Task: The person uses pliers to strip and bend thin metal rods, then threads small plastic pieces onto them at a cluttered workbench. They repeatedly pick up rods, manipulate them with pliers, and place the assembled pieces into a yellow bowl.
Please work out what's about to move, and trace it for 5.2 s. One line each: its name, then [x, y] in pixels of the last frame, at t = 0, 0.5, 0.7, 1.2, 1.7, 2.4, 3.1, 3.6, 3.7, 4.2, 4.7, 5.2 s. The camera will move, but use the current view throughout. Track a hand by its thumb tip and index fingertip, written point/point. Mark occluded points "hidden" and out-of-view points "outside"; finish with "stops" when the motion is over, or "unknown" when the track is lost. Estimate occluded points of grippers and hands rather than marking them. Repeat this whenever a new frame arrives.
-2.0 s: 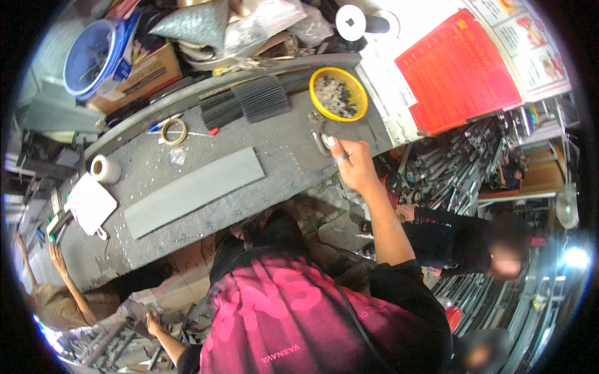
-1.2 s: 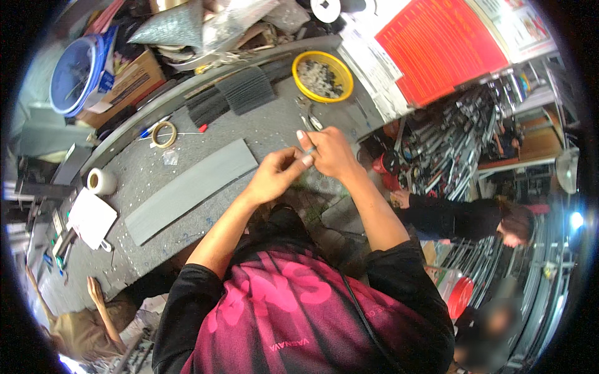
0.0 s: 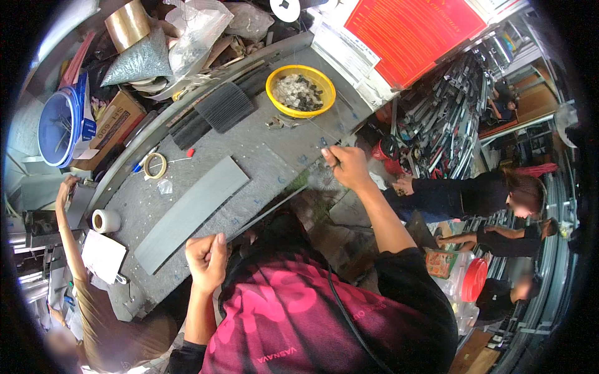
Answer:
bundle of thin gray cords: [275, 207] [246, 257] [231, 263] [225, 273] [225, 297] [187, 327] [237, 344] [259, 314] [273, 301] [269, 284] [259, 215] [273, 188]
left hand: [220, 235]/[210, 260] [174, 288]/[178, 309] [130, 309]/[143, 311] [108, 341]/[104, 336] unknown
right hand: [323, 151]/[335, 160] [291, 215]/[310, 217] [296, 210]/[312, 210] [311, 192]/[324, 197] [381, 126]/[380, 123] [402, 95]/[400, 88] [385, 145]/[391, 150] [390, 124]/[390, 125] [381, 135]/[385, 149] [367, 151]/[378, 158] [297, 131]/[315, 146] [253, 163]/[271, 169]

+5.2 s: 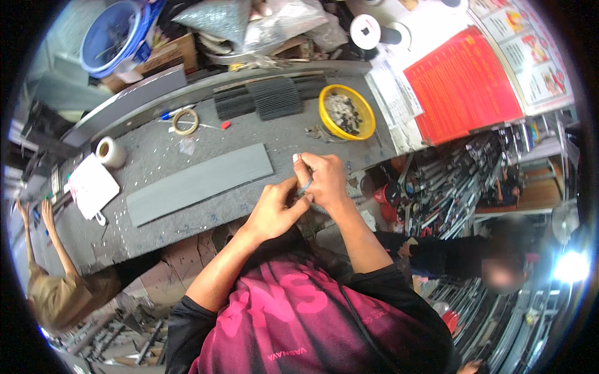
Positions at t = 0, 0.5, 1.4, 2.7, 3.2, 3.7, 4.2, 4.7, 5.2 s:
bundle of thin gray cords: [305, 188] [338, 183] [356, 177] [217, 265] [244, 247] [240, 259] [234, 241] [271, 203] [319, 171]
left hand: [307, 196]/[299, 195] [334, 187]/[320, 202] [278, 187]/[262, 209] [117, 317]/[127, 329] [115, 332]/[116, 335] [132, 343]/[135, 349] [114, 326]/[116, 329] [188, 255]/[184, 242] [320, 176]/[317, 180]
right hand: [295, 158]/[308, 171] [342, 161]/[348, 172] [407, 155]/[411, 166] [321, 199]/[336, 200] [341, 185]/[340, 186] [321, 213]/[320, 213] [345, 157]/[345, 160] [310, 177]/[306, 171] [329, 172]/[325, 167]

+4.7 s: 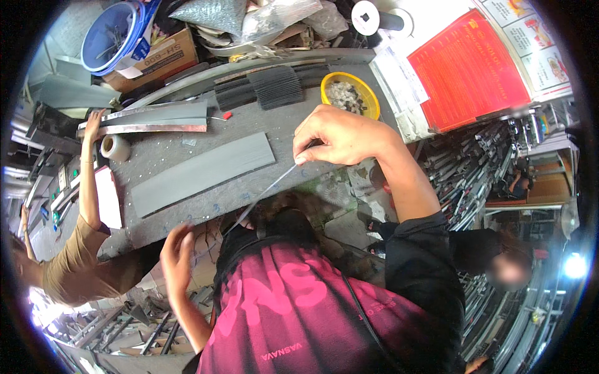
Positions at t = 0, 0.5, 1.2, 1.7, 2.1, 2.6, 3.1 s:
bundle of thin gray cords: [267, 190] [317, 158] [322, 160] [331, 143] [352, 147] [354, 134] [392, 121]
thin dark metal blade: [385, 126] [385, 126] [385, 126] [387, 123] [357, 137] [400, 91] [425, 91]
left hand: [189, 244]/[186, 231] [319, 163]/[317, 167] [324, 167]/[328, 170] [332, 157]/[333, 157] [359, 161]/[354, 155] [352, 145]/[356, 136] [395, 127]/[401, 121]
right hand: [306, 163]/[302, 157] [327, 158]/[324, 154] [380, 133]/[388, 131] [382, 134]/[386, 132] [355, 151]/[356, 146] [395, 109]/[397, 103] [417, 108]/[420, 102]

